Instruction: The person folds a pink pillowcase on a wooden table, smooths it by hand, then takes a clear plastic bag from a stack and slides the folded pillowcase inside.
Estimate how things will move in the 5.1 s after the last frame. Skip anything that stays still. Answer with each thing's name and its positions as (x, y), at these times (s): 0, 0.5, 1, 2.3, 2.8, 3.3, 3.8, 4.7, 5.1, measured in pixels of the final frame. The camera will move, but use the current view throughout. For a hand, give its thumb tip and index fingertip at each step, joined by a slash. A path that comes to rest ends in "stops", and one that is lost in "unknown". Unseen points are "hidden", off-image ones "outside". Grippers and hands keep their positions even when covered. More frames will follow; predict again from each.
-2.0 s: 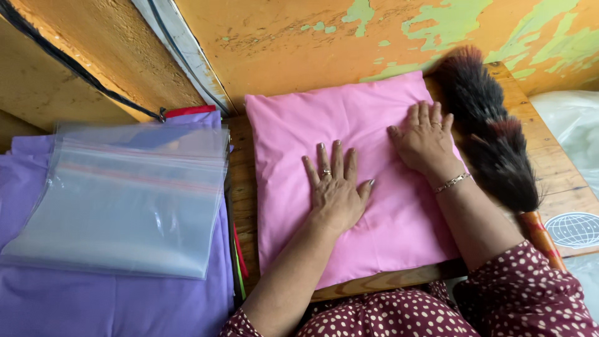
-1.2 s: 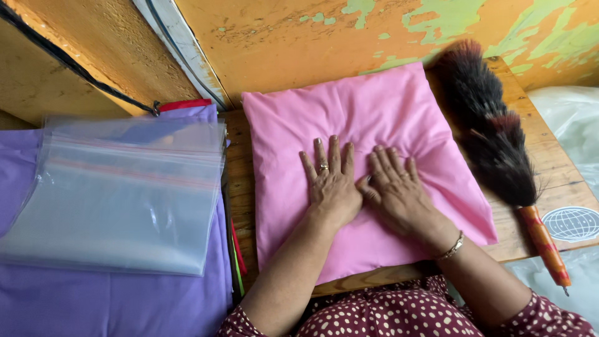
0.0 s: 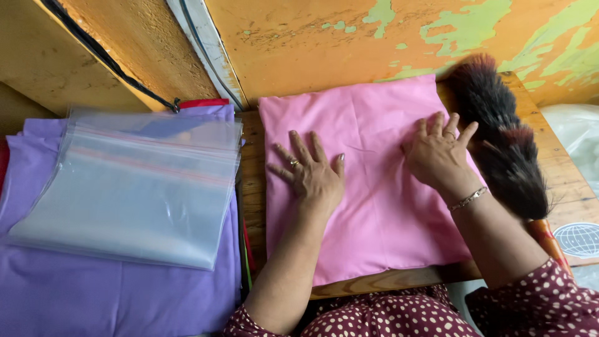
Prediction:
pink pillowcase: (373, 180) (373, 180) (373, 180) (373, 172) (378, 177) (378, 172) stops
left hand: (339, 157)/(310, 134) (346, 162)/(334, 138) (350, 164)/(333, 137) (370, 196)/(360, 159) (344, 212)/(332, 168) (352, 214)/(349, 188) (344, 212)/(342, 206) (360, 208)/(347, 178) (368, 202)/(354, 169)
right hand: (405, 143)/(423, 120) (390, 113)/(405, 95) (395, 176)/(419, 145) (387, 231)/(385, 221) (356, 259)/(345, 240) (366, 234)/(361, 218) (361, 242)/(346, 221) (373, 228)/(369, 192) (387, 207)/(375, 174)

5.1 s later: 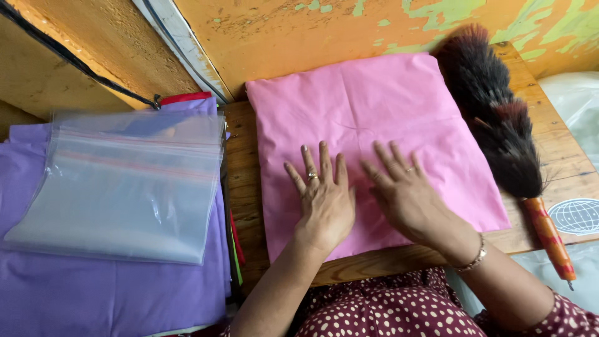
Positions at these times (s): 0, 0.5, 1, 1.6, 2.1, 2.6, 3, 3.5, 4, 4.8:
left hand: (354, 189)/(339, 157) (346, 149)/(341, 124) (333, 137)/(311, 111) (339, 149)/(328, 119) (338, 149)/(328, 122) (337, 149)/(328, 121) (337, 148)/(328, 121) (337, 147)/(327, 120) (358, 141)/(341, 115) (347, 141)/(336, 123)
right hand: (373, 194)/(360, 160) (368, 151)/(363, 121) (393, 123)/(399, 91) (351, 120)/(359, 87) (361, 118)/(385, 87) (390, 141)/(419, 105) (375, 167)/(393, 129) (356, 197)/(363, 153) (344, 182)/(333, 156) (379, 124)/(388, 101)

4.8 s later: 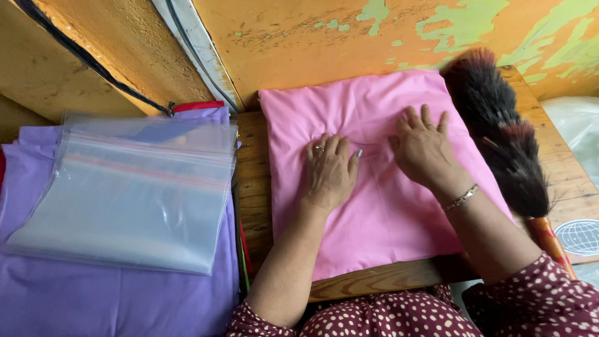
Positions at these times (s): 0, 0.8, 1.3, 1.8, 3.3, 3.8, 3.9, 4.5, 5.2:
clear plastic zip bag: (138, 194) (138, 194) (138, 194) (138, 194) (138, 194) (138, 194) (138, 194) (151, 193) (156, 184)
left hand: (359, 155)/(348, 137) (341, 153)/(329, 126) (377, 173)/(363, 142) (353, 184)/(324, 154) (371, 177)/(360, 146) (335, 180)/(318, 149) (347, 175)/(327, 149) (350, 162)/(318, 132) (318, 153)/(315, 147)
right hand: (389, 139)/(398, 118) (346, 190)/(353, 149) (389, 195)/(407, 157) (422, 195)/(454, 166) (321, 221)/(316, 221) (230, 191)/(228, 183) (212, 198)/(211, 178) (193, 205)/(196, 188) (204, 160)/(205, 154)

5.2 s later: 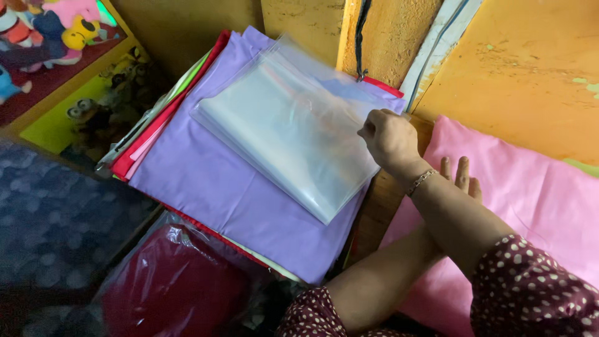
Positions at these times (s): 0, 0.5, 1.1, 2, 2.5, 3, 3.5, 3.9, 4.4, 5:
clear plastic zip bag: (304, 126) (307, 122) (314, 117) (446, 165) (499, 185) (508, 180) (500, 189) (504, 192) (487, 217) (468, 206)
left hand: (479, 191)/(478, 184) (461, 232)/(450, 206) (407, 179)/(362, 147) (395, 156)/(348, 131) (478, 177)/(508, 162) (530, 231)/(483, 168) (466, 171)/(440, 174) (453, 192)/(445, 182) (538, 281)/(503, 267) (546, 264)/(512, 238)
right hand: (364, 132)/(369, 128) (369, 109)/(370, 112) (369, 132)/(378, 129) outside outside outside (582, 285)/(579, 270) outside (574, 268)/(579, 277) (582, 247)/(570, 251)

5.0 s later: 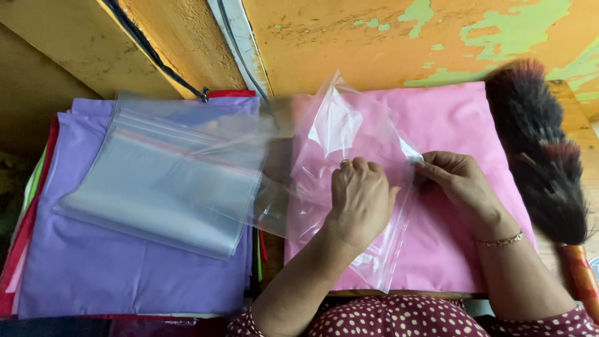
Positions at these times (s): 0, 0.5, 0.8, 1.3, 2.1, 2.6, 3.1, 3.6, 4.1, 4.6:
clear plastic zip bag: (328, 173) (337, 169) (337, 167) (333, 167) (328, 165) (324, 158) (326, 159) (330, 147) (314, 146) (315, 152)
left hand: (401, 191)/(373, 181) (428, 209)/(406, 161) (442, 212)/(409, 168) (405, 180)/(393, 184) (380, 165)/(382, 157) (366, 155)/(350, 131) (355, 178)/(363, 136) (325, 157)/(323, 118) (309, 146)/(310, 117) (329, 149)/(335, 126)
right hand: (418, 163)/(413, 171) (422, 159)/(415, 159) (428, 171)/(424, 179) (411, 164)/(418, 182) (398, 189)/(393, 167) (386, 188)/(388, 171) (390, 188)/(394, 174) (378, 195)/(378, 175) (421, 166)/(420, 165) (412, 129)/(410, 112)

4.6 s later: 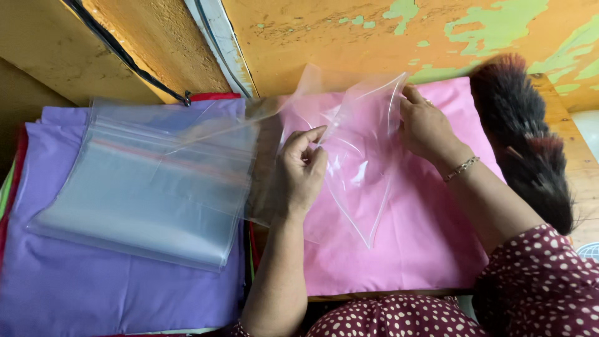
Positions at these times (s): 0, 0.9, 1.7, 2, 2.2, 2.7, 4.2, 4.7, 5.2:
pink pillowcase: (398, 189) (410, 211) (408, 218) (409, 221) (414, 220) (469, 214) (424, 206) (446, 183) (469, 169)
clear plastic zip bag: (304, 154) (298, 156) (313, 134) (317, 130) (315, 128) (294, 124) (304, 131) (298, 134) (311, 160)
left hand: (319, 151)/(324, 127) (281, 135)/(283, 123) (357, 150)/(350, 120) (384, 163)/(367, 119) (383, 159)/(368, 117) (325, 141)/(334, 106) (329, 155)/(323, 148) (353, 148)/(351, 140) (397, 188)/(382, 157)
right hand: (401, 126)/(398, 108) (416, 180)/(411, 173) (381, 260)/(376, 209) (382, 273)/(389, 227) (393, 276)/(396, 218) (523, 207)/(508, 171) (404, 286)/(436, 217) (486, 212)/(493, 214) (514, 184)/(507, 148)

